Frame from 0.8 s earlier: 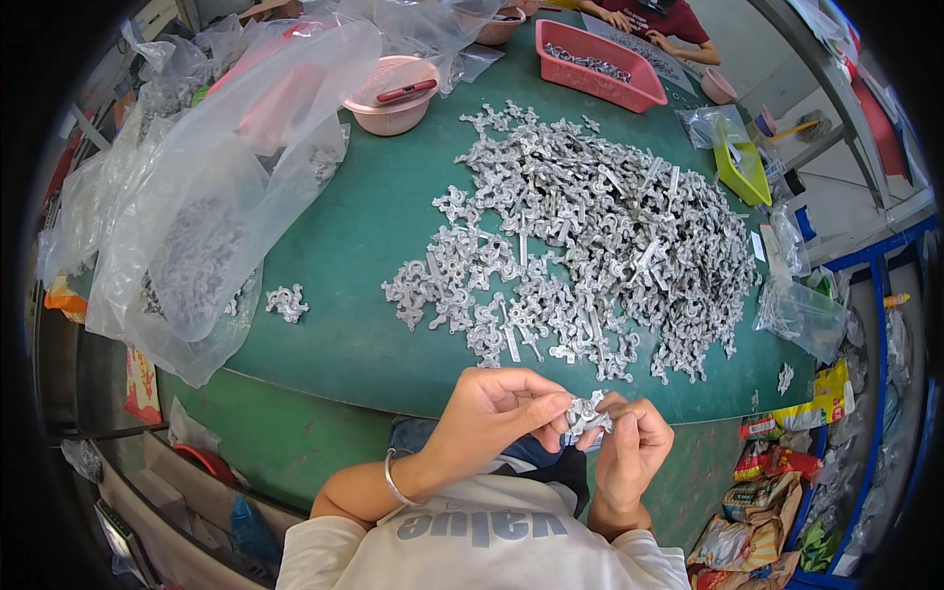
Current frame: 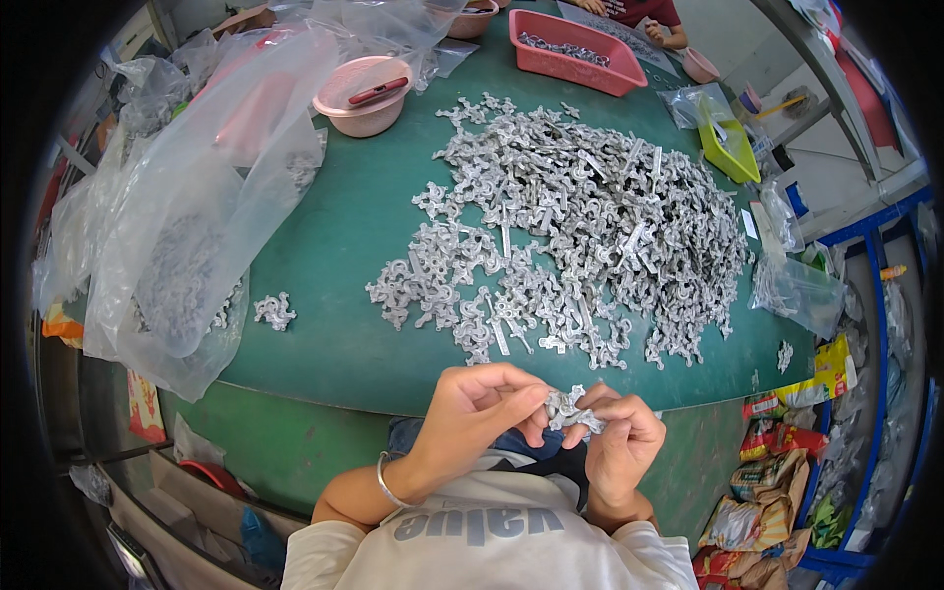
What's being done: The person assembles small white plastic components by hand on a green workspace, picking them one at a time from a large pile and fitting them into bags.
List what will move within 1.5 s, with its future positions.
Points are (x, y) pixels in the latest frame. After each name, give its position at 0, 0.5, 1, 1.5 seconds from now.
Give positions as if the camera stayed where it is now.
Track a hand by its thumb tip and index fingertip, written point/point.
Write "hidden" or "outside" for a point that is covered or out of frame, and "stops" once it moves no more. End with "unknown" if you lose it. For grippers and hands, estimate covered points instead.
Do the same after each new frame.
stack of small white plastic components: (571, 410) (550, 399) (269, 306) (270, 307)
left hand: (533, 389)/(548, 397) (510, 378)/(524, 383) (270, 313)/(262, 304) (417, 353)/(415, 336)
right hand: (616, 423)/(586, 420) (599, 405)/(573, 406) (513, 327)/(502, 293) (437, 316)/(442, 289)

